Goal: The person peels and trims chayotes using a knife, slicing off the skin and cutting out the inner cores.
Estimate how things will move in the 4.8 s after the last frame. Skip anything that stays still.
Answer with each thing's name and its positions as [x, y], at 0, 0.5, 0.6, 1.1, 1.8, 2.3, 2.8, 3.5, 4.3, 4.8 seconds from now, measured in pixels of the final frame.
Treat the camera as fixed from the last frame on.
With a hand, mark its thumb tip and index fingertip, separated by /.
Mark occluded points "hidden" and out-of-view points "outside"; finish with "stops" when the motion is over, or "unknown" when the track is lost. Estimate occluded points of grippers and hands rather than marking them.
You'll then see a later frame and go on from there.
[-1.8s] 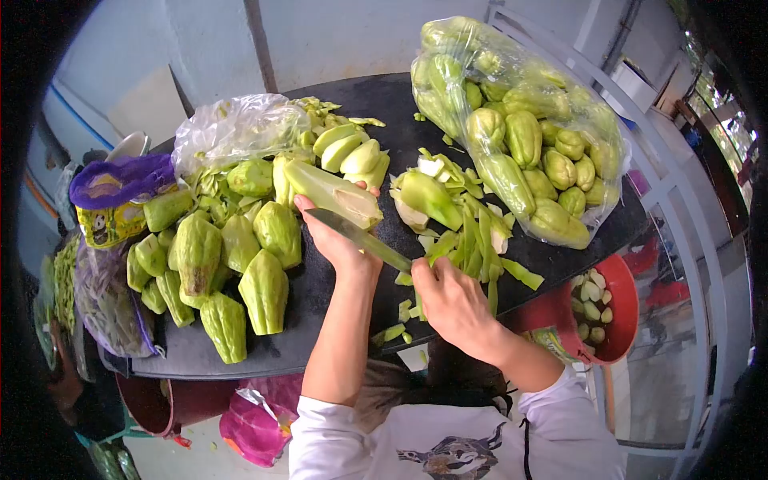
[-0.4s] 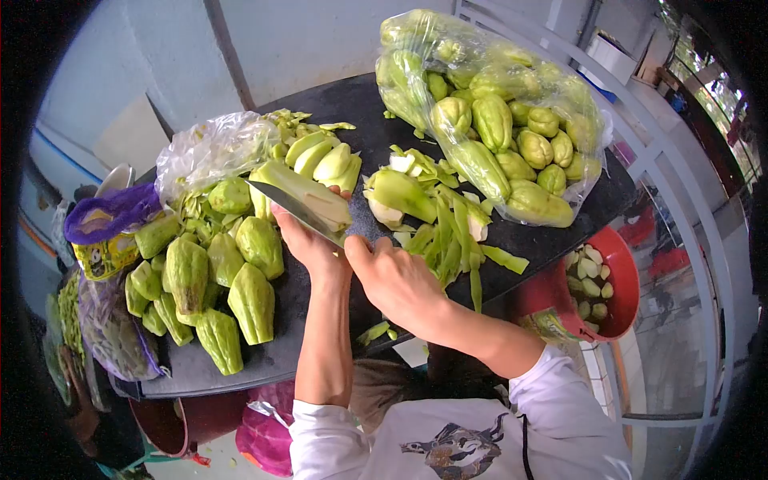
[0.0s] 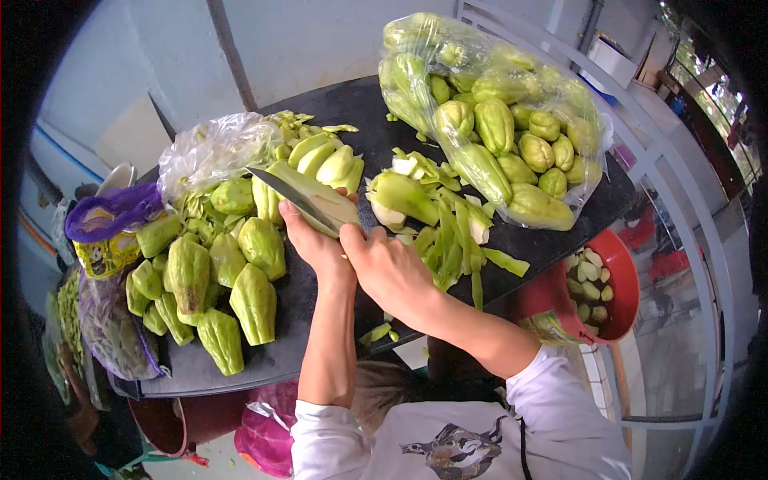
knife with red handle: [317, 217] [315, 208] [308, 205] [327, 197] [358, 179] [398, 163] [336, 248] [320, 229] [309, 217] [355, 188]
peeled chayote half: [314, 197] [298, 195] [298, 193] [303, 192] [332, 198] [334, 195] [298, 206] [309, 205] [303, 200] [318, 199]
left hand: [280, 204]/[315, 187] [292, 201]/[292, 182] [291, 200]/[289, 181] [296, 194]/[296, 172] [320, 194]/[321, 166] [302, 189]/[343, 165] [264, 216]/[284, 188] [276, 215]/[290, 189] [274, 209]/[296, 187] [277, 196]/[316, 172]
right hand: [361, 252]/[359, 234] [357, 246]/[357, 228] [350, 245]/[351, 226] [364, 236]/[359, 211] [387, 220]/[389, 195] [418, 213]/[428, 196] [388, 273]/[380, 255] [375, 261]/[371, 248] [354, 248]/[353, 231] [373, 223]/[377, 199]

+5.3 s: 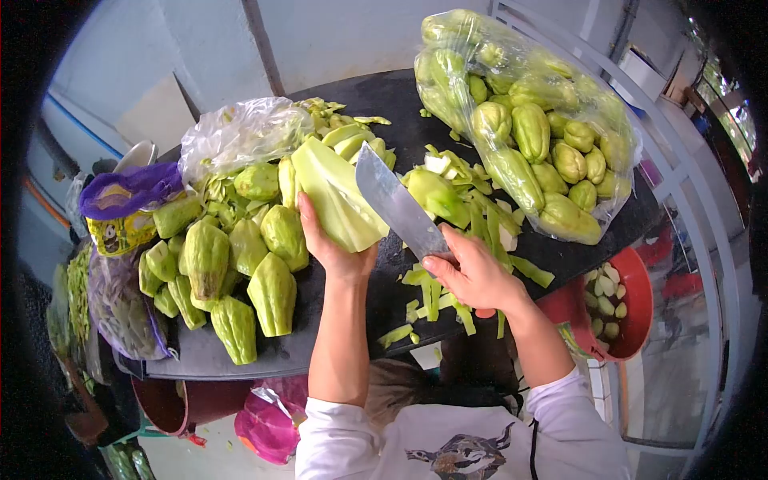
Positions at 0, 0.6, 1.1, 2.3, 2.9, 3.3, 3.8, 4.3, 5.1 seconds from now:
knife with red handle: [413, 228] [404, 211] [403, 205] [409, 207] [427, 199] [408, 229] [403, 212] [429, 200] [517, 231]
peeled chayote half: [337, 196] [351, 197] [359, 201] [368, 200] [364, 197] [352, 196] [361, 195] [361, 193] [346, 189]
left hand: [292, 197]/[329, 158] [312, 203]/[354, 167] [326, 201]/[363, 167] [340, 192]/[375, 175] [326, 186]/[367, 168] [315, 191]/[354, 162] [335, 190]/[366, 171] [324, 182]/[356, 163] [345, 171]/[337, 162]
right hand: [425, 263]/[430, 247] [413, 250]/[412, 235] [404, 250]/[401, 227] [408, 248]/[405, 238] [420, 234]/[419, 229] [418, 263]/[420, 253] [403, 249]/[401, 247] [423, 233]/[423, 231] [506, 269]/[516, 248]

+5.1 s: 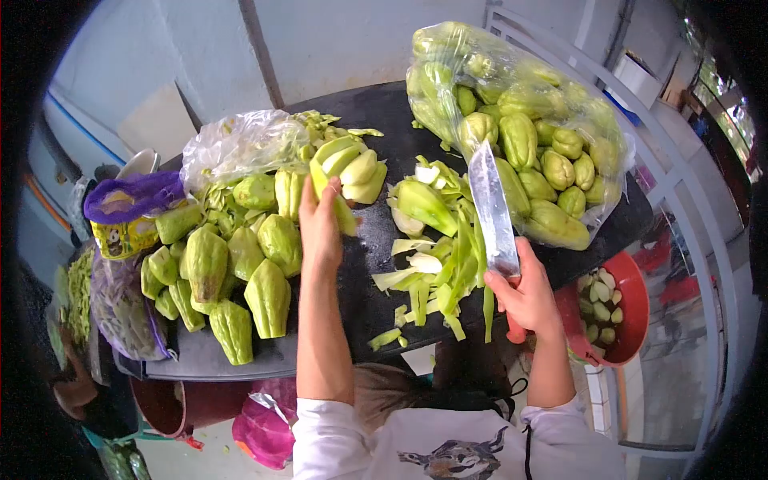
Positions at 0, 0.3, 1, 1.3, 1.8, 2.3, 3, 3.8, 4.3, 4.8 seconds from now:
knife with red handle: [499, 238] [519, 254] [523, 258] [515, 257] [523, 268] [461, 334] [469, 233] [407, 285] [481, 236] [453, 237]
peeled chayote half: [336, 199] [313, 129] [349, 137] [352, 148] [338, 155] stops
peeled chayote half: [425, 205] [425, 205] [425, 205] [425, 205] [431, 209] [439, 203] [364, 122] [319, 150] [363, 165] [383, 191]
pile of green chayote peels: [449, 256] [449, 256] [449, 256] [449, 256] [449, 256] [449, 256] [457, 200] [441, 213] stops
left hand: [335, 182]/[329, 173] [328, 139]/[308, 120] [354, 148]/[346, 131] [354, 155]/[345, 136] [422, 226]/[447, 196] [431, 227]/[433, 192] [366, 129]/[373, 106] [287, 138]/[328, 129] [327, 150]/[366, 139] [345, 171]/[391, 161]
right hand: [489, 274]/[499, 254] [510, 291]/[518, 274] [516, 295]/[523, 278] [509, 293]/[516, 277] [515, 307]/[523, 287] [487, 353]/[490, 343] [490, 249]/[495, 246] [430, 299]/[433, 290] [486, 265]/[489, 266] [458, 269]/[464, 258]

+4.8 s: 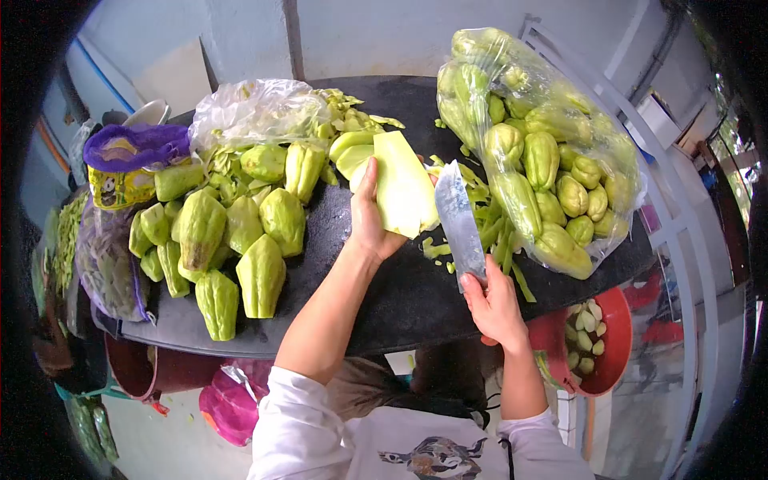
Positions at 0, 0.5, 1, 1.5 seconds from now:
knife with red handle: [464, 245] [463, 226] [457, 216] [453, 213]
peeled chayote half: [403, 185] [425, 207] [422, 205] [419, 203]
left hand: [368, 157]/[418, 156] [396, 180]/[434, 173] unknown
right hand: [464, 278]/[471, 268] [454, 262]/[457, 258] [446, 255]/[446, 241] [443, 254]/[445, 246]

